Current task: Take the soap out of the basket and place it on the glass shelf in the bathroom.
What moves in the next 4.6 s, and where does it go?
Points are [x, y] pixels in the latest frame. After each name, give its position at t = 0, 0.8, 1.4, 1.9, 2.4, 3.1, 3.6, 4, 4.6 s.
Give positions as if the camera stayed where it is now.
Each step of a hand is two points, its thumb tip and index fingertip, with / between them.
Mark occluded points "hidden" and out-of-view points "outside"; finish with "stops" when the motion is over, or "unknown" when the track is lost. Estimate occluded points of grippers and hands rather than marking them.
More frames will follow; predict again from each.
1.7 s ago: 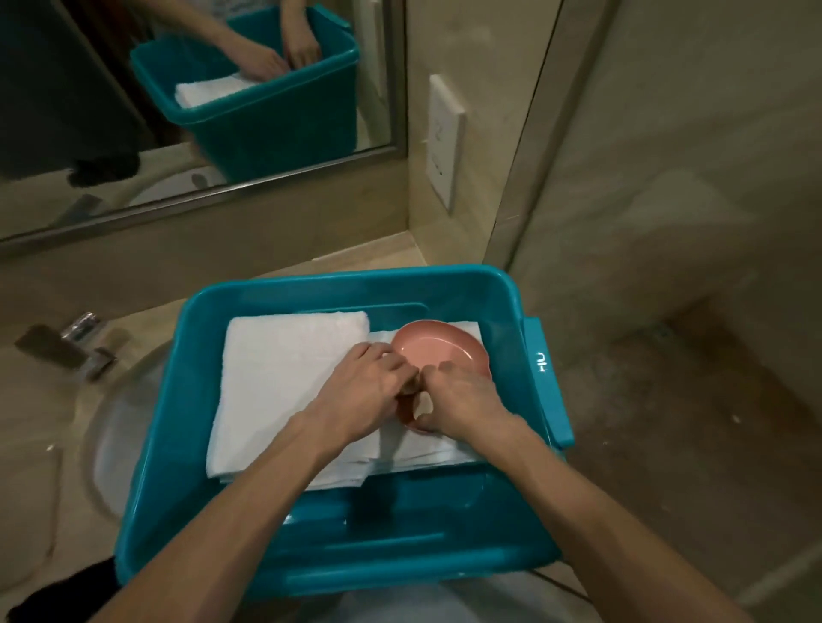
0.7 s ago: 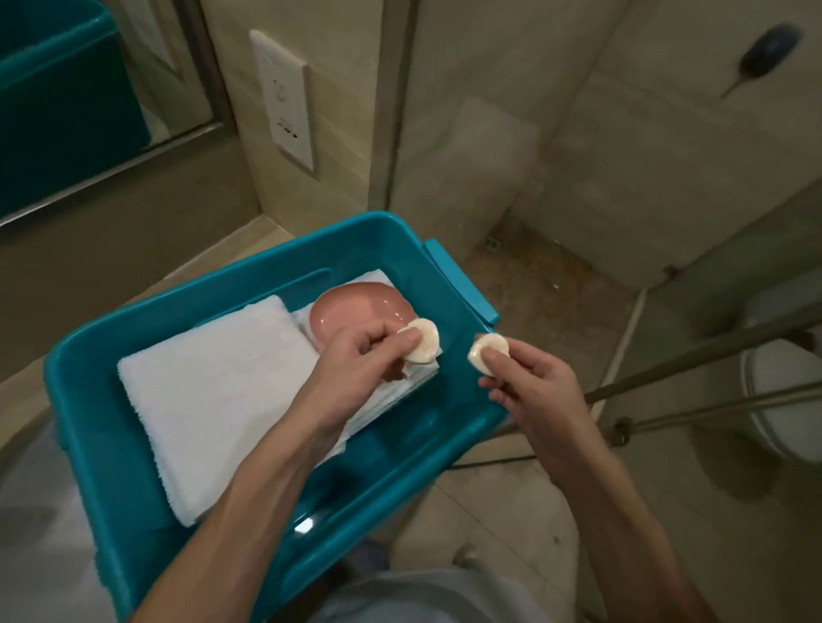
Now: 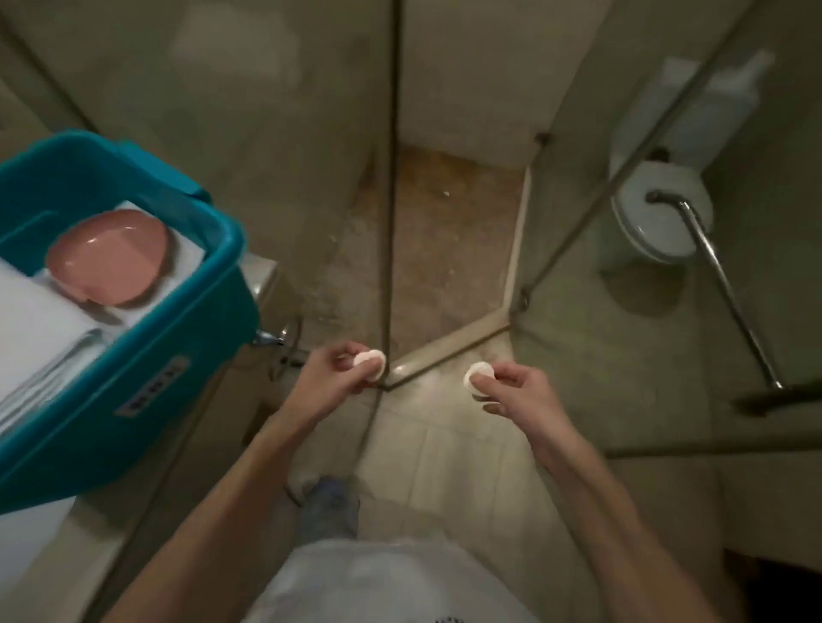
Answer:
white heart-shaped soap: [369, 364] [380, 427] [493, 187] [483, 51] outside outside outside outside outside
white heart-shaped soap: [479, 378] [577, 440] [529, 159] [499, 23] outside outside outside outside outside
left hand: [376, 362]/[372, 361] [392, 429]/[384, 432] [498, 175]/[490, 183] [486, 37]/[481, 42] outside outside outside outside outside
right hand: [472, 377]/[472, 374] [573, 442]/[576, 438] [526, 165]/[527, 163] [504, 20]/[491, 29] outside outside outside outside outside

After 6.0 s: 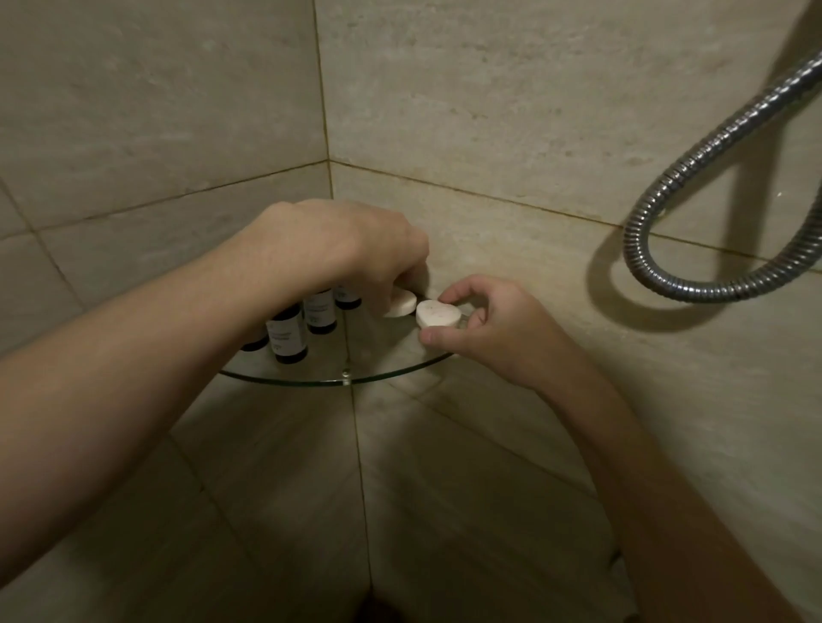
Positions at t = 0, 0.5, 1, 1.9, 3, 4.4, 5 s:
left hand: [398, 307]/[421, 297] [534, 468]/[518, 462] outside outside unknown
right hand: [419, 330]/[439, 302] [494, 475]/[484, 469] outside unknown

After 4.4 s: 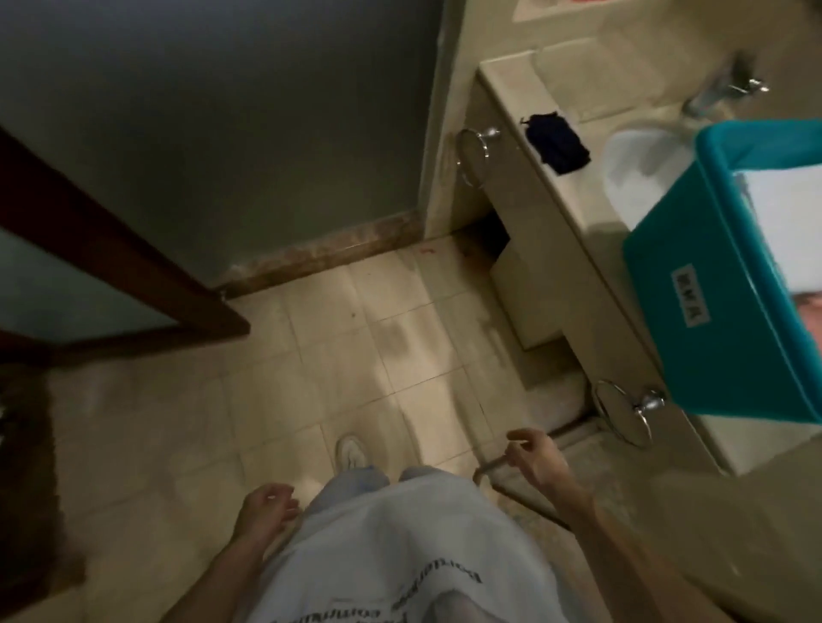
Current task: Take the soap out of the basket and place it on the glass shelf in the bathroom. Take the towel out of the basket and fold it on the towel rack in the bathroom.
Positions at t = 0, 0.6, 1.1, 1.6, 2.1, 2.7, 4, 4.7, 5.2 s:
plain white folded towel: [786, 225] [786, 225] [786, 225] [786, 225] [786, 225] [800, 231] outside hidden hidden
left hand: [288, 496]/[294, 499] [368, 355]/[369, 361] [513, 238]/[519, 239] outside [812, 207]/[811, 214] outside outside unknown
right hand: [510, 446]/[509, 442] [544, 425]/[541, 418] [791, 198]/[797, 175] outside outside outside unknown

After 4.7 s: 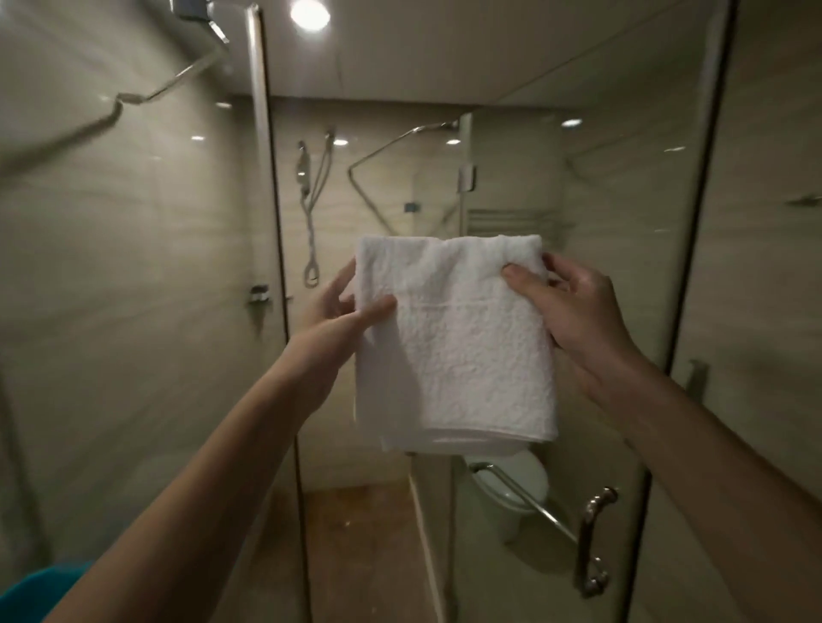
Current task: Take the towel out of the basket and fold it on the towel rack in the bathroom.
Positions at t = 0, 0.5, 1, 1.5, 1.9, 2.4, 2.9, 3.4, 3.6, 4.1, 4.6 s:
plain white folded towel: [453, 342] [618, 341] outside outside outside [775, 235] [679, 235] [588, 250] [560, 252] [525, 249] [496, 234]
left hand: [394, 303]/[390, 267] [561, 270]/[549, 246] [802, 224]/[790, 196] outside outside/[819, 196] [741, 214]/[730, 207] [658, 221]/[648, 214] [573, 239]/[562, 231] [549, 242]/[537, 235] [510, 241]/[507, 235] [483, 225]/[478, 220]
right hand: [503, 264]/[512, 249] [729, 310]/[731, 264] outside outside outside [815, 206]/[821, 196] [700, 215]/[701, 204] [603, 235]/[603, 227] [573, 238]/[573, 231] [536, 237]/[536, 231] [508, 223]/[509, 218]

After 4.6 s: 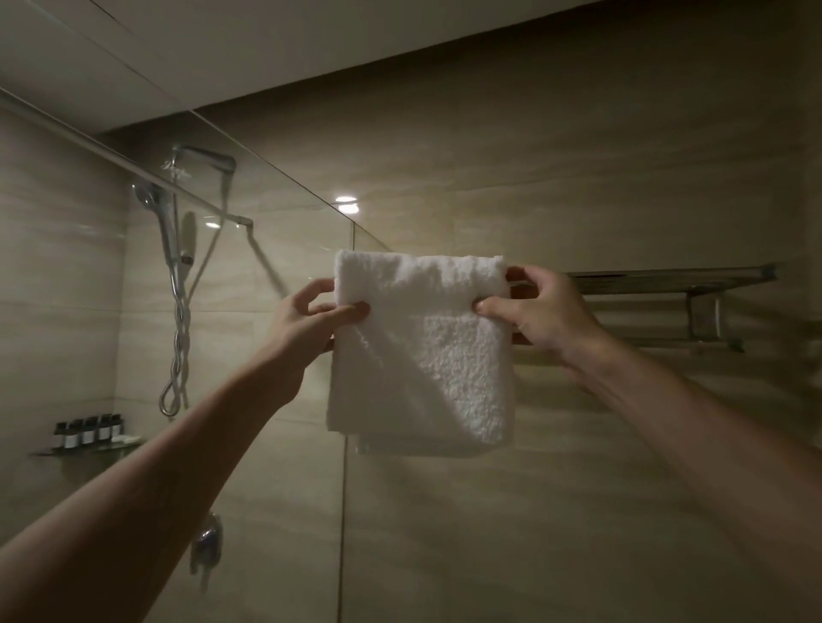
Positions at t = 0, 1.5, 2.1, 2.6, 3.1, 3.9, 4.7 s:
plain white folded towel: [420, 351] hidden [431, 269] [434, 269] [435, 271] hidden hidden

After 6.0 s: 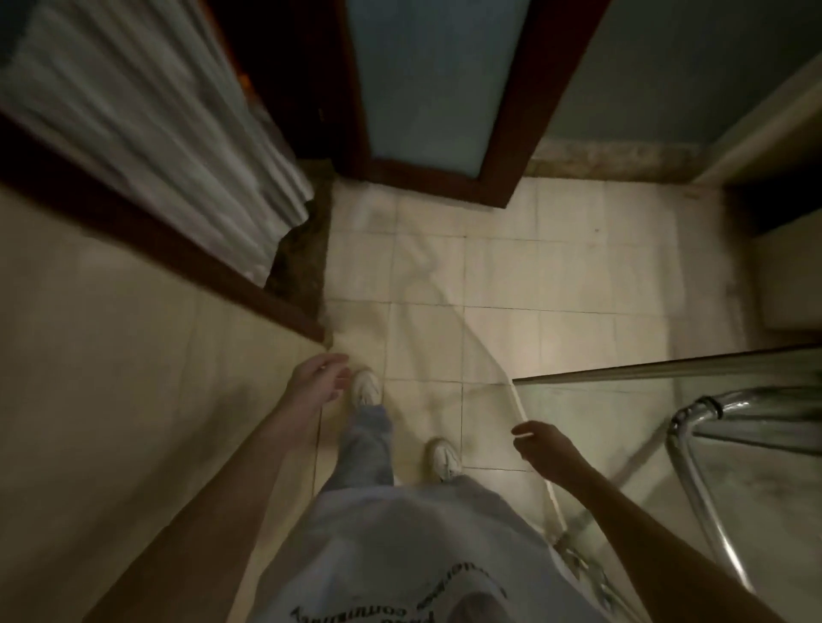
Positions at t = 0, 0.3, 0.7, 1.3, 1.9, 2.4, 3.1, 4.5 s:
left hand: [344, 365]/[351, 363] [344, 245]/[351, 247] [366, 211]/[368, 218] [493, 143]/[487, 151] [777, 107]/[769, 116] outside outside outside
right hand: [518, 445]/[514, 439] [504, 459]/[505, 458] [472, 360]/[474, 364] [639, 236]/[634, 237] [727, 295]/[722, 298] outside outside outside

